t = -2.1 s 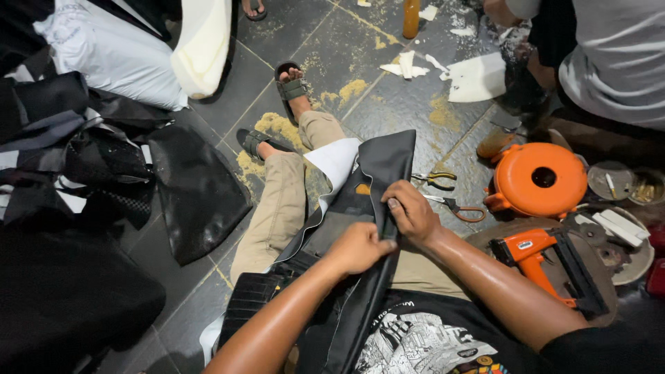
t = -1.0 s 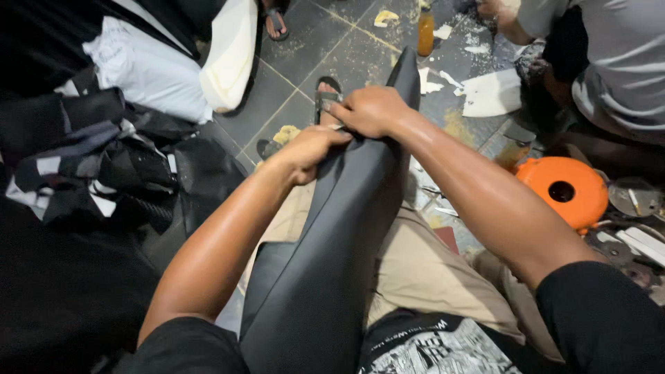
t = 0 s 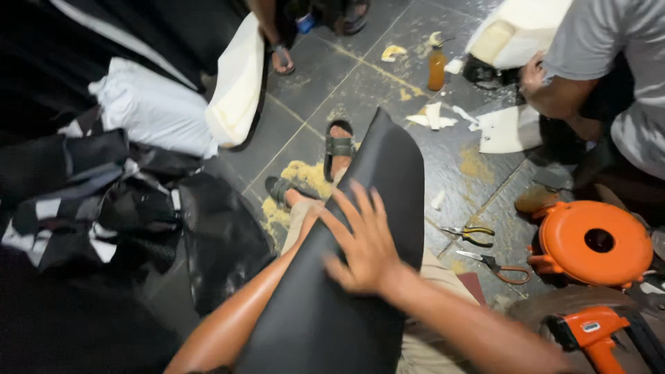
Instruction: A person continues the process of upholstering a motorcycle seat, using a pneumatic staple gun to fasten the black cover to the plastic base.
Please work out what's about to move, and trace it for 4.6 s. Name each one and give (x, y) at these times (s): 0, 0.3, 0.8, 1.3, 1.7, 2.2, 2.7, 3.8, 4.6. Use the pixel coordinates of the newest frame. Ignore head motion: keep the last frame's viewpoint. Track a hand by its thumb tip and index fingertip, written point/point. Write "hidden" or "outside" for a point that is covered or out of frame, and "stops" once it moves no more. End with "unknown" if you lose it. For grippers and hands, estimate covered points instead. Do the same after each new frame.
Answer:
motorcycle seat with black cover: (343, 275) (352, 281) (408, 309) (352, 312) (352, 296) (329, 324) (333, 328) (334, 334) (334, 337)
orange pneumatic staple gun: (605, 338) (605, 338) (605, 338) (605, 338) (616, 346) (514, 296) (433, 280) (448, 256) (437, 250)
left hand: (337, 213)/(355, 211) (359, 204)/(369, 208) (488, 271)/(460, 283) (429, 282)/(412, 289) (426, 277)/(408, 282) (421, 271)/(412, 273) (425, 274)/(420, 274) (411, 278)/(420, 276) (412, 288)/(423, 283)
right hand: (323, 266)/(325, 222) (338, 181)/(342, 169) (490, 278)/(491, 252) (492, 297)/(497, 269) outside/(628, 323) (546, 316)/(548, 329) (450, 297)/(479, 318) (469, 269)/(508, 300) (462, 258)/(495, 273)

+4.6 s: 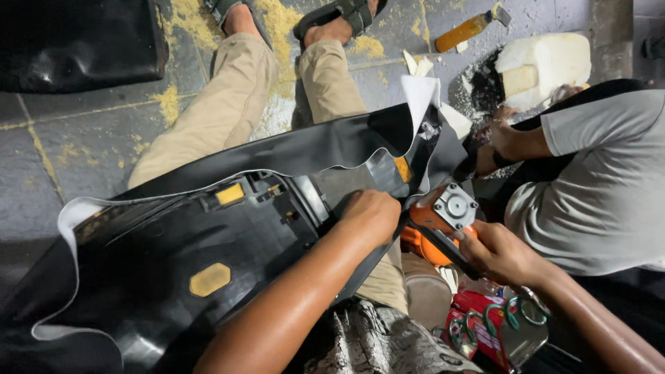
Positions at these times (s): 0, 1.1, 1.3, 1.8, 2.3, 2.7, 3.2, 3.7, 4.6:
motorcycle seat with black cover: (255, 234) (244, 232) (243, 233) (245, 234) (244, 234) (258, 244) (269, 239) (309, 224) (332, 194)
orange pneumatic staple gun: (449, 220) (420, 260) (422, 269) (414, 273) (427, 279) (449, 296) (462, 318) stops
left hand: (384, 232)/(388, 230) (384, 230)/(386, 224) (385, 219)/(386, 219) (385, 214)/(388, 212) (382, 211)/(388, 210) (383, 234)/(375, 228) outside (364, 319)/(336, 330) (223, 164)/(208, 132)
right hand: (460, 237)/(477, 261) (426, 282)/(444, 309) (433, 293)/(451, 323) (425, 303)/(442, 335) (439, 311)/(446, 331) (433, 329)/(458, 296) (414, 285)/(424, 264) (390, 185)/(387, 163) (386, 218)/(393, 182)

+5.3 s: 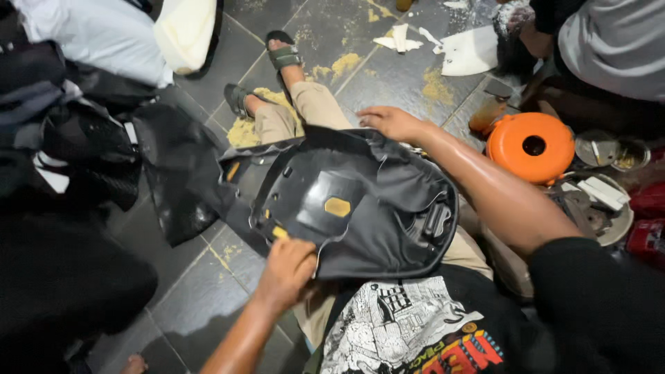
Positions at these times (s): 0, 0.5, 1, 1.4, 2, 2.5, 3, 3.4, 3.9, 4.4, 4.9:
motorcycle seat with black cover: (327, 203) (338, 224) (371, 225) (370, 212) (303, 209) (295, 206) (306, 210) (318, 227) (309, 231) (254, 205) (299, 173)
left hand: (322, 273)/(315, 263) (357, 297)/(337, 277) (392, 154)/(367, 162) (359, 123)/(350, 160) (265, 112)/(242, 149) (264, 145)/(242, 172) (281, 151)/(279, 175) (302, 170)/(303, 175) (264, 169)/(281, 167) (300, 182)/(287, 104) (384, 204)/(397, 181)
right hand: (363, 127)/(352, 127) (498, 256)/(448, 234) (420, 77)/(403, 104) (413, 113)/(397, 96) (336, 115)/(347, 118) (332, 135)/(311, 108) (287, 251)/(245, 188) (257, 192)/(263, 176) (279, 169)/(301, 169) (283, 112)/(312, 123) (399, 179)/(396, 171)

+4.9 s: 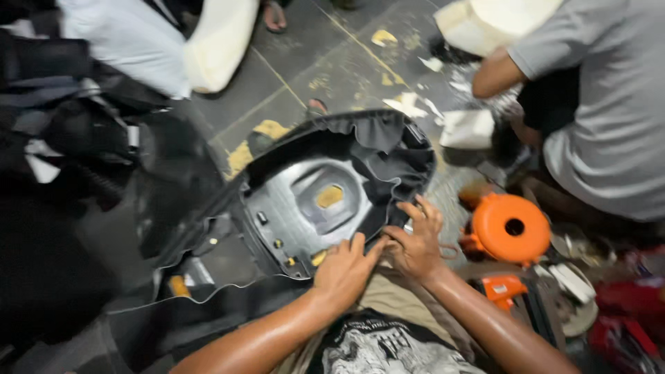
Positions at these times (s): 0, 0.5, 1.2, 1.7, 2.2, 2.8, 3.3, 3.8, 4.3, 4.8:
motorcycle seat with black cover: (291, 218) (281, 231) (295, 221) (291, 226) (290, 229) (285, 223) (287, 219) (278, 229) (276, 234) (274, 237)
orange pneumatic staple gun: (511, 299) (510, 300) (489, 290) (420, 280) (433, 275) (479, 289) (495, 289) (468, 277) (446, 255) (435, 242)
left hand: (367, 262)/(383, 242) (376, 267)/(373, 267) (379, 270)/(374, 266) (375, 280)/(376, 270) (378, 282)/(375, 277) (383, 291)/(386, 262) (423, 223)/(402, 230) (403, 211)/(382, 225) (402, 215)/(384, 230) (401, 221)/(384, 231)
right hand: (385, 243)/(384, 233) (456, 299)/(473, 278) (481, 317)/(488, 307) (428, 312)/(435, 316) (442, 311)/(448, 314) (484, 328)/(495, 339) (500, 330)/(499, 327) (482, 318)/(490, 329) (470, 287)/(479, 290) (455, 268)/(468, 272)

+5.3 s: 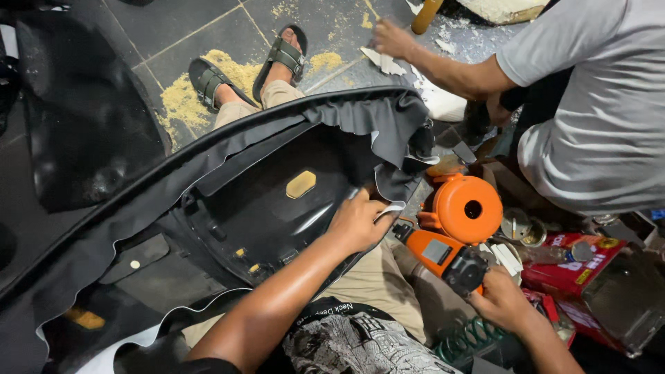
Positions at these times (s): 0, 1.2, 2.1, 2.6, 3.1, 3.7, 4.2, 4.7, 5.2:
motorcycle seat with black cover: (231, 223) (232, 229) (234, 225) (239, 235) (235, 232) (358, 273) (302, 199) (283, 212) (271, 236)
orange pneumatic staple gun: (449, 260) (444, 244) (471, 261) (460, 303) (479, 355) (479, 355) hidden hidden hidden
left hand: (398, 225)/(382, 220) (377, 213)/(365, 226) (385, 217)/(370, 226) (336, 307)/(322, 295) (322, 293)/(310, 293) (314, 225)/(286, 254) (257, 126)/(232, 151) (241, 152)/(238, 154) (234, 149)/(243, 152)
right hand: (468, 292)/(480, 299) (463, 271)/(479, 280) (478, 294)/(481, 295) (444, 317)/(468, 295) (355, 254)/(348, 237) (343, 147)/(372, 156) (315, 285)/(343, 250) (229, 231)/(225, 160) (188, 185)/(226, 179)

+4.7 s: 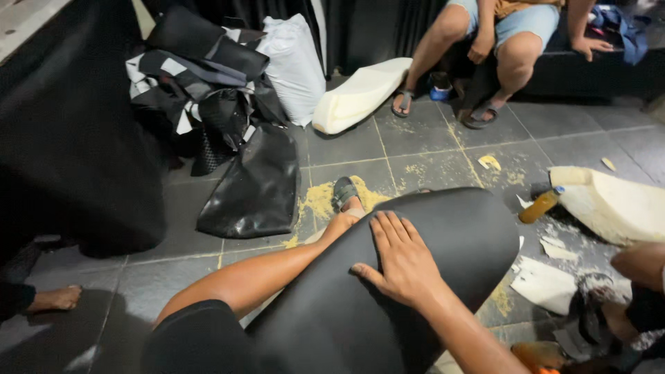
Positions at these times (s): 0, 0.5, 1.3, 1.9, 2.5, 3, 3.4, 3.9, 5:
motorcycle seat with black cover: (384, 286) (370, 297) (370, 245) (371, 278) (367, 276) stops
left hand: (368, 234)/(364, 235) (370, 227)/(373, 233) (406, 328)/(444, 303) (405, 360)/(418, 349) (400, 362)/(409, 351) (406, 357)/(396, 360) (401, 356)/(395, 362) (403, 349)/(403, 354) (406, 353)/(402, 355)
right hand: (355, 270)/(375, 224) (350, 227)/(368, 236) (455, 295)/(458, 301) outside outside outside outside outside outside

